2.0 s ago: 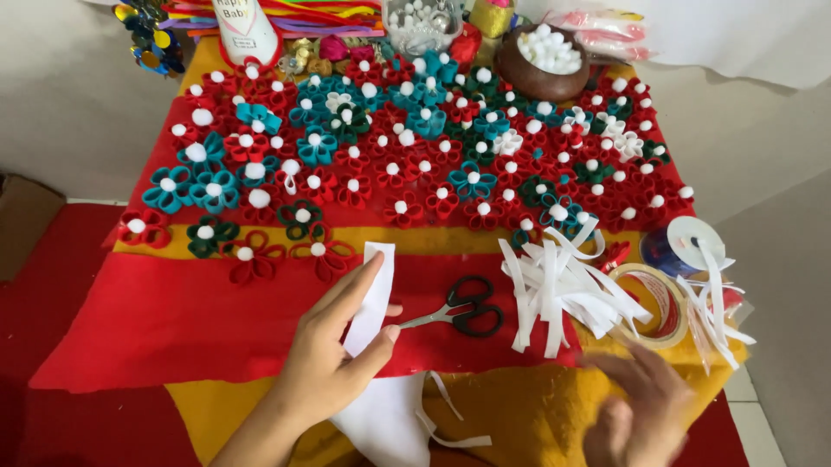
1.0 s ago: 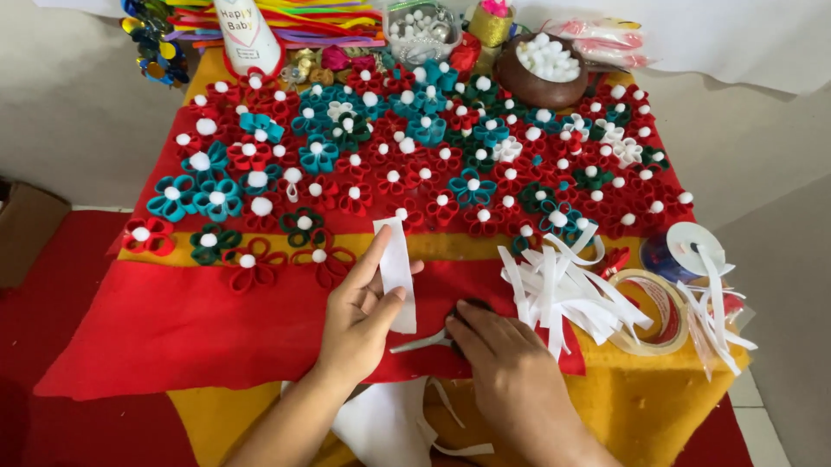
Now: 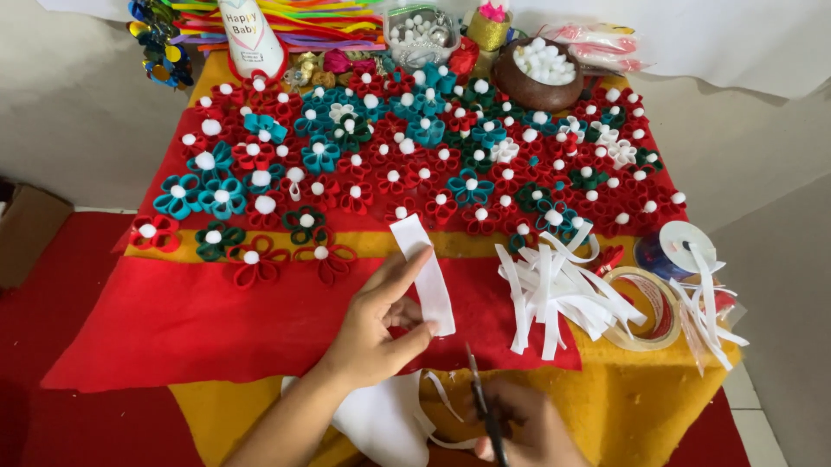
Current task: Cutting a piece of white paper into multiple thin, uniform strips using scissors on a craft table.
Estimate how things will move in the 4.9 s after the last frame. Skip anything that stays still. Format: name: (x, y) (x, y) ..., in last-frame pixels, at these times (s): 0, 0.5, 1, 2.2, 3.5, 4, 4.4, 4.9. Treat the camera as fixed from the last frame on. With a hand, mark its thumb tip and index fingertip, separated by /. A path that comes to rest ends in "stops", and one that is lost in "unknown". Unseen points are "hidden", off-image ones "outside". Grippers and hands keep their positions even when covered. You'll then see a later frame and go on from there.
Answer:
black-handled scissors: (482, 400) (461, 391) (460, 386) (465, 382) (464, 385) (465, 384) (465, 376) (465, 376)
wide white paper strip: (427, 276) (434, 287) (441, 288) (445, 291) (448, 295) stops
left hand: (434, 326)/(427, 255) (440, 348)/(437, 259) (441, 341)/(444, 266) (448, 345)/(449, 264) (453, 352)/(452, 267) stops
right hand: (468, 439)/(462, 406) (462, 417)/(452, 418) (465, 416)/(444, 410) (470, 411)/(453, 411) (467, 410)/(454, 411) (464, 411)/(457, 414) (467, 405)/(452, 404) (462, 402)/(453, 404)

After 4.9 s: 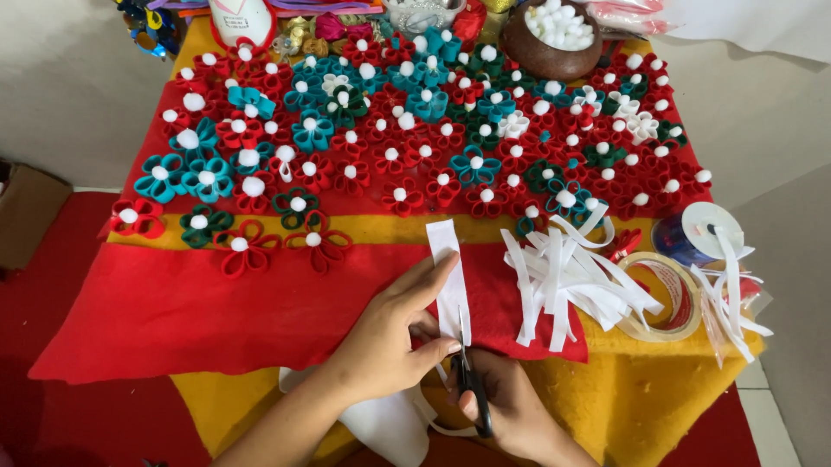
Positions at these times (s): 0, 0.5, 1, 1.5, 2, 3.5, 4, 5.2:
black-handled scissors: (466, 367) (466, 366) (470, 370) (468, 371) (468, 371) (477, 385) (475, 384) (481, 389)
wide white paper strip: (451, 284) (451, 284) (455, 287) (452, 288) (454, 290) (466, 309) (463, 307) (471, 321)
left hand: (453, 345)/(457, 257) (452, 346)/(455, 256) (457, 330)/(457, 260) (455, 335)/(456, 259) (455, 341)/(456, 259) (464, 367)/(468, 277) (463, 367)/(464, 275) (467, 380)/(473, 287)
right hand: (463, 396)/(454, 394) (466, 394)/(456, 398) (472, 403)/(462, 405) (469, 406)/(459, 404) (468, 408)/(456, 402) (477, 424)/(458, 405) (474, 428)/(463, 412) (482, 433)/(456, 409)

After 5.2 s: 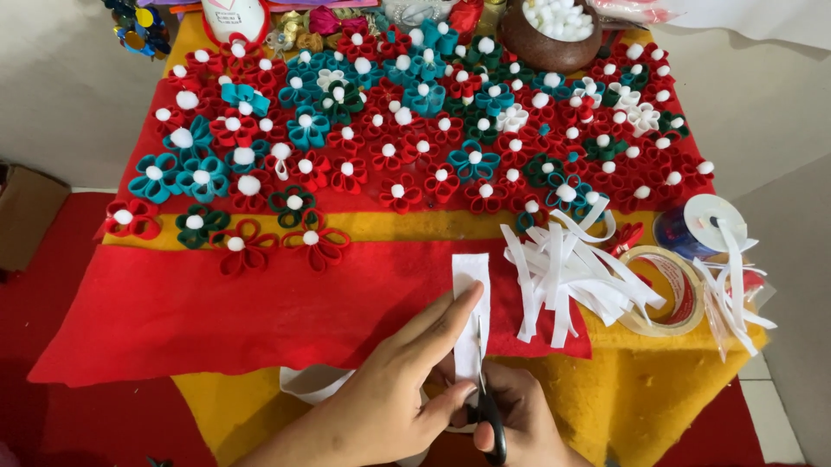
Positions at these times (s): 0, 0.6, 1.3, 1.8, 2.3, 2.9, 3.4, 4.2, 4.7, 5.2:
black-handled scissors: (484, 389) (483, 389) (487, 404) (485, 402) (486, 402) (489, 399) (485, 405) (491, 407) (491, 404) (498, 402)
wide white paper strip: (473, 320) (469, 323) (474, 347) (474, 345) (476, 348) (480, 350) (475, 354) (480, 367) (483, 367) (488, 371)
left hand: (470, 380)/(475, 287) (471, 390)/(473, 292) (465, 368)/(475, 300) (469, 367)/(480, 300) (470, 370)/(484, 305) (471, 373)/(487, 307) (464, 345)/(452, 354) (476, 350)/(457, 364) (478, 351)/(462, 364) (486, 356)/(467, 371)
right hand: (485, 435)/(459, 409) (482, 435)/(462, 414) (491, 450)/(453, 413) (487, 446)/(452, 418) (487, 446)/(460, 426) (490, 442)/(439, 388) (483, 448)/(461, 432) (488, 450)/(437, 412) (488, 447)/(436, 404) (499, 445)/(454, 407)

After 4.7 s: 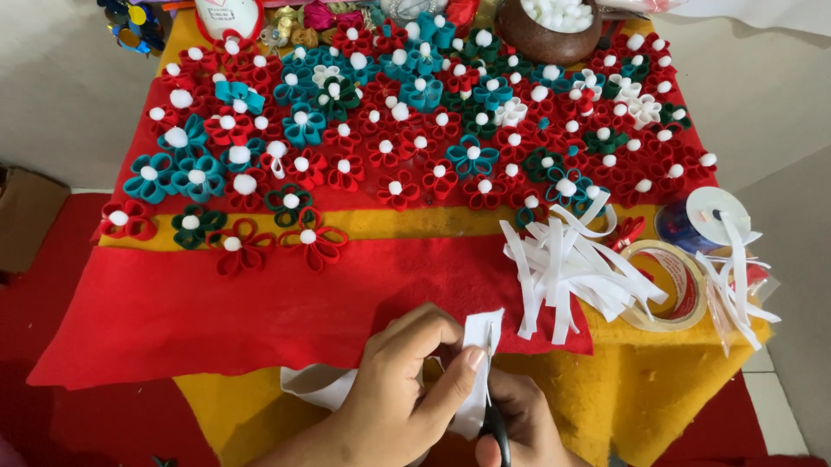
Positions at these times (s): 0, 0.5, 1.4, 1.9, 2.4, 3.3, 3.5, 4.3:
black-handled scissors: (490, 402) (497, 401) (499, 395) (493, 384) (483, 385) (496, 387) (495, 386) (532, 353)
wide white paper strip: (480, 366) (486, 369) (488, 372) (483, 366) (476, 348) (487, 344) (485, 341) (460, 302)
left hand: (476, 349)/(459, 363) (484, 354)/(465, 370) (487, 357)/(476, 365) (482, 345)/(465, 362) (479, 335)/(468, 344) (489, 344)/(467, 366) (487, 341)/(467, 362) (465, 324)/(454, 272)
right hand: (486, 446)/(434, 402) (497, 444)/(453, 405) (504, 443)/(452, 402) (487, 427)/(442, 374) (476, 435)/(438, 376) (501, 438)/(438, 378) (494, 435)/(439, 377) (524, 400)/(492, 369)

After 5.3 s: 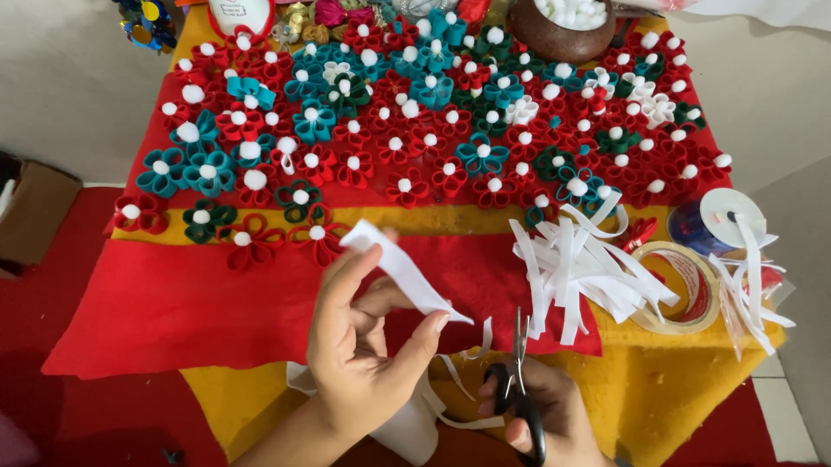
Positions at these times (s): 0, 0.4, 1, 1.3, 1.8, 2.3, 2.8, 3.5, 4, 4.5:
black-handled scissors: (517, 376) (497, 387) (486, 401) (482, 400) (482, 396) (487, 399) (486, 397) (492, 402) (496, 403) (500, 406)
wide white paper strip: (404, 272) (428, 271) (446, 289) (452, 295) (452, 292) (455, 292) (455, 291) (466, 306) (468, 308) (477, 314)
left hand: (439, 320)/(378, 257) (466, 335)/(450, 268) (460, 361)/(461, 276) (458, 365)/(461, 274) (459, 364)/(464, 272) (462, 366)/(469, 271) (464, 368)/(469, 271) (471, 382)/(481, 280) (476, 394)/(477, 265) (481, 404)/(482, 271)
right hand: (518, 430)/(486, 392) (512, 438)/(465, 408) (497, 450)/(449, 414) (492, 449)/(465, 430) (495, 449)/(479, 438) (498, 448)/(486, 440) (497, 447)/(490, 439) (509, 449)/(490, 449) (516, 454)/(492, 453) (520, 460)/(459, 423)

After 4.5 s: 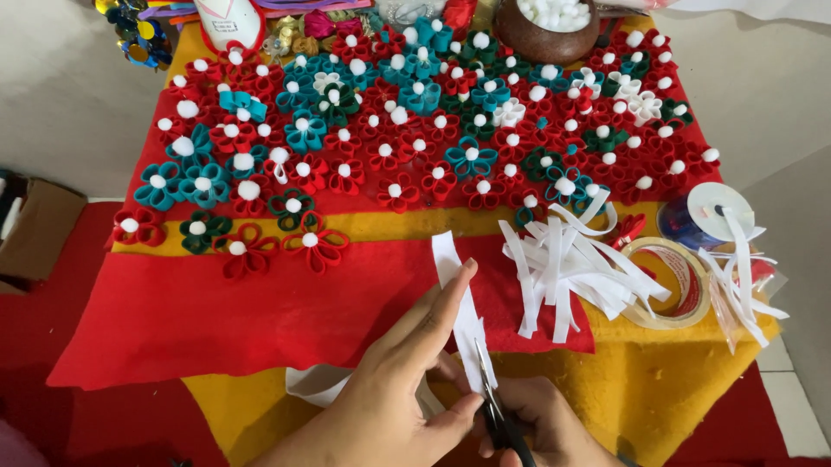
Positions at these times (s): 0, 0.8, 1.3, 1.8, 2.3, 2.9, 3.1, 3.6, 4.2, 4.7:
black-handled scissors: (492, 403) (488, 401) (488, 405) (492, 408) (496, 404) (490, 416) (493, 417) (493, 415) (494, 418) (496, 421)
wide white paper strip: (465, 314) (464, 314) (467, 318) (473, 324) (474, 323) (474, 343) (481, 351) (481, 349) (481, 355) (485, 361)
left hand: (473, 402)/(467, 271) (469, 402)/(472, 272) (471, 406)/(472, 273) (478, 418)/(483, 276) (482, 411)/(481, 281) (468, 361)/(476, 311) (478, 380)/(484, 310) (477, 386)/(482, 305) (478, 400)/(484, 308) (482, 400)/(489, 311)
right hand: (509, 455)/(454, 422) (493, 444)/(481, 441) (500, 455)/(483, 452) (510, 453)/(462, 449) (511, 451)/(477, 448) (479, 460)/(482, 453) (477, 454)/(479, 426) (500, 463)/(483, 456) (463, 449)/(487, 457) (459, 451)/(463, 450)

